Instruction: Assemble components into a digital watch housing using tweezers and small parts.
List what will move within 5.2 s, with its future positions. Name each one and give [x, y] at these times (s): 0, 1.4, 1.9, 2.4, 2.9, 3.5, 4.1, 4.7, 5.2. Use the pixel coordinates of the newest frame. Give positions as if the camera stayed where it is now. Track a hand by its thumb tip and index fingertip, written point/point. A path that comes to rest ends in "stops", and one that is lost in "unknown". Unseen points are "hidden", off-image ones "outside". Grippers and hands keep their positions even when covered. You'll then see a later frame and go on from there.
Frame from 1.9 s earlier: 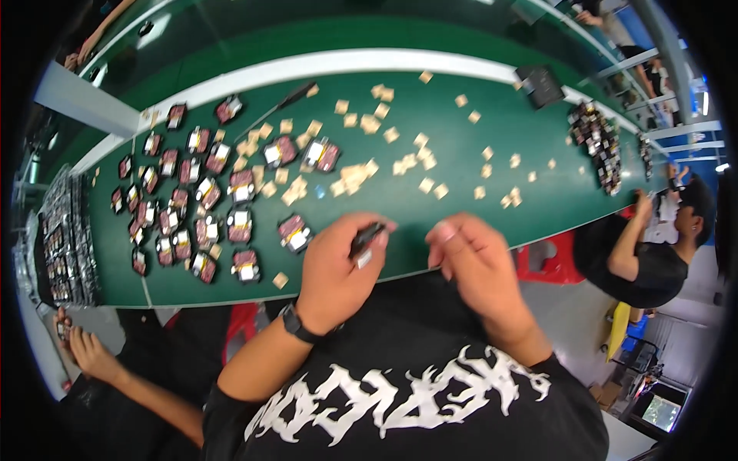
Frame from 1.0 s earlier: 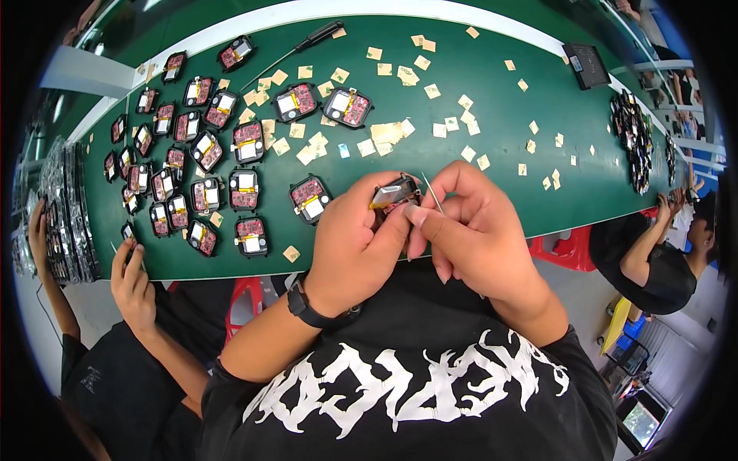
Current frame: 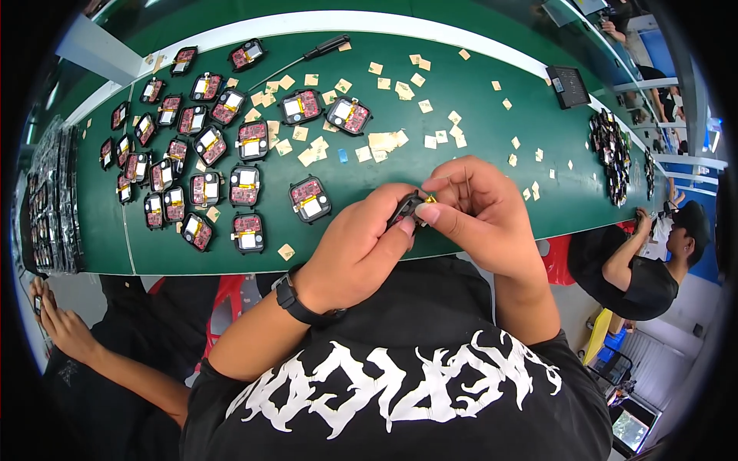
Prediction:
black watch housing with circuit board and battery: [406, 209] [407, 213] [393, 211] [407, 224] [418, 237] [419, 240] [439, 233] [108, 278] [115, 224]
tan square of adhesive backing paper: hidden hidden [459, 214] [446, 238] [479, 177] hidden hidden hidden hidden
left hand: [407, 225]/[419, 201] [406, 224]/[419, 201] [393, 217]/[407, 200] [406, 237]/[417, 218] [403, 251]/[426, 219] [401, 260]/[427, 220] [382, 247]/[384, 215] [133, 254]/[133, 251] [129, 216]/[109, 214]
right hand: [428, 211]/[426, 195] [421, 203]/[434, 192] [435, 222]/[434, 198] [430, 237]/[422, 208] [468, 209]/[473, 189] [497, 205]/[502, 212] [587, 174]/[594, 172] [594, 155]/[597, 147] [566, 187]/[569, 176]

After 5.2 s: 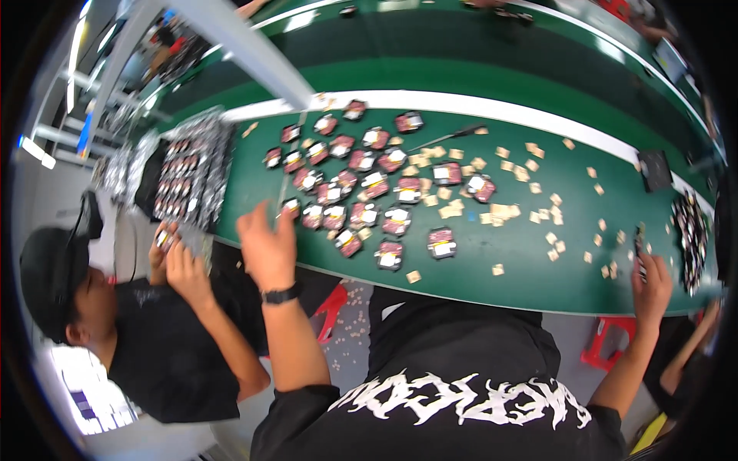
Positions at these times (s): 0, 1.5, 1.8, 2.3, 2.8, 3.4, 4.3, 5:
black watch housing with circuit board and battery: [640, 248] [499, 269] [497, 267] [496, 272] [497, 275] [501, 276] [502, 275] [487, 267]
metal tweezers: hidden [527, 277] [525, 279] hidden hidden hidden hidden [503, 294]
tan square of adhesive backing paper: hidden hidden [497, 267] [531, 275] [532, 274] [533, 273] [542, 241] [572, 248]
left hand: [281, 213]/[262, 205] [497, 279]/[505, 256] [496, 277]/[503, 261] [494, 282]/[510, 257] [490, 284]/[511, 258] [485, 282]/[510, 255] [489, 287]/[510, 255] [489, 279]/[506, 244]
right hand: [640, 265]/[643, 254] [513, 285]/[525, 284] [510, 283]/[522, 285] [515, 299]/[526, 269] [509, 294]/[516, 280] [510, 289]/[514, 282] [499, 276]/[519, 268] [490, 306]/[495, 269]

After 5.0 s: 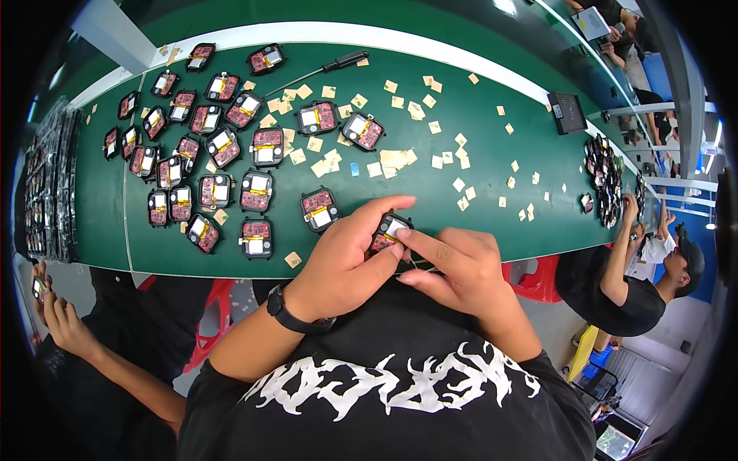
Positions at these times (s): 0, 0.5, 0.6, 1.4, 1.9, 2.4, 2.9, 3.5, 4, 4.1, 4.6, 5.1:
black watch housing with circuit board and battery: [391, 233] [391, 228] [394, 229] [396, 252] [135, 209] [136, 219] stops
black watch housing with circuit board and battery: [587, 203] [587, 203] [587, 203] [588, 206] [587, 202] [591, 212] [592, 204] [598, 205] [560, 272] [544, 275] [489, 234] [517, 262]
metal tweezers: [417, 264] hidden hidden hidden hidden hidden hidden hidden hidden hidden [505, 269] [519, 271]
tan square of adhesive backing paper: [486, 196] [507, 199] [501, 203] hidden hidden hidden hidden hidden hidden hidden hidden hidden
tan square of adhesive backing paper: hidden hidden hidden hidden hidden hidden hidden hidden hidden hidden [504, 254] [521, 261]
left hand: [396, 248]/[411, 201] [396, 241]/[409, 202] [397, 244]/[410, 201] [379, 266]/[389, 227] [140, 221]/[125, 203] unknown
right hand: [403, 278]/[403, 235] [497, 213]/[503, 184] [540, 199]/[551, 182] [584, 199]/[588, 205] [585, 194]/[580, 205] [583, 197]/[583, 211] [584, 192]/[584, 209] [580, 194]/[589, 203] [485, 266]/[518, 238] [485, 273]/[510, 243] [501, 281]/[501, 269] [518, 285]/[522, 272]

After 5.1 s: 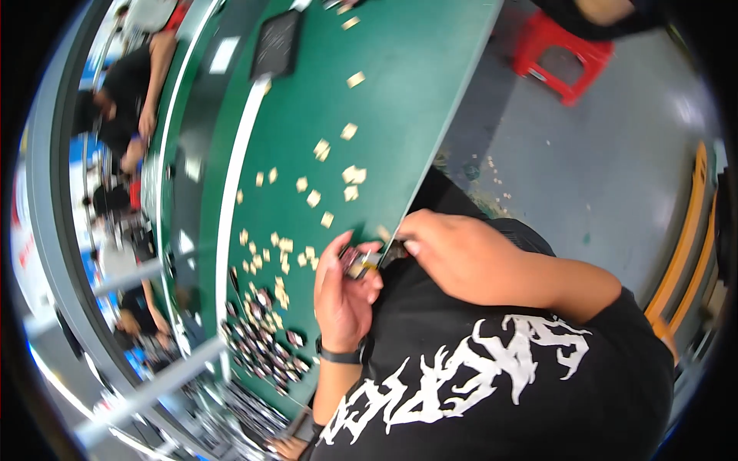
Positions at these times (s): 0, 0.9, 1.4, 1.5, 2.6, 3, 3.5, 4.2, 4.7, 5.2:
black watch housing with circuit board and battery: [360, 263] [328, 277] [333, 270] [333, 270] [339, 268] [338, 270] [338, 269] [341, 271] stops
metal tweezers: [393, 242] [381, 290] [383, 272] [391, 260] [407, 268] [382, 289] [383, 281] [348, 251] [377, 262] [375, 252]
tan square of adhesive backing paper: [384, 233] [346, 285] [362, 267] [371, 257] [353, 219] stops
tan square of adhesive backing paper: hidden hidden [339, 269] [339, 269] [344, 268] [344, 269] [342, 267] [358, 258] [371, 251] [371, 248]
left hand: [327, 259]/[344, 232] [318, 279]/[313, 252] [333, 282]/[318, 255] [336, 284]/[317, 254] [341, 275]/[329, 255] [342, 276]/[326, 259] [340, 275]/[326, 260] [348, 270]/[335, 257] [344, 277]/[328, 267] [349, 279]/[333, 263]
right hand: [414, 248]/[405, 232] [374, 300]/[385, 292] [384, 282]/[388, 272] [390, 269]/[390, 262] [408, 272]/[410, 269] [360, 284]/[377, 279] [360, 274]/[378, 268] [346, 259]/[336, 242] [359, 267]/[357, 261] [353, 259]/[356, 255]

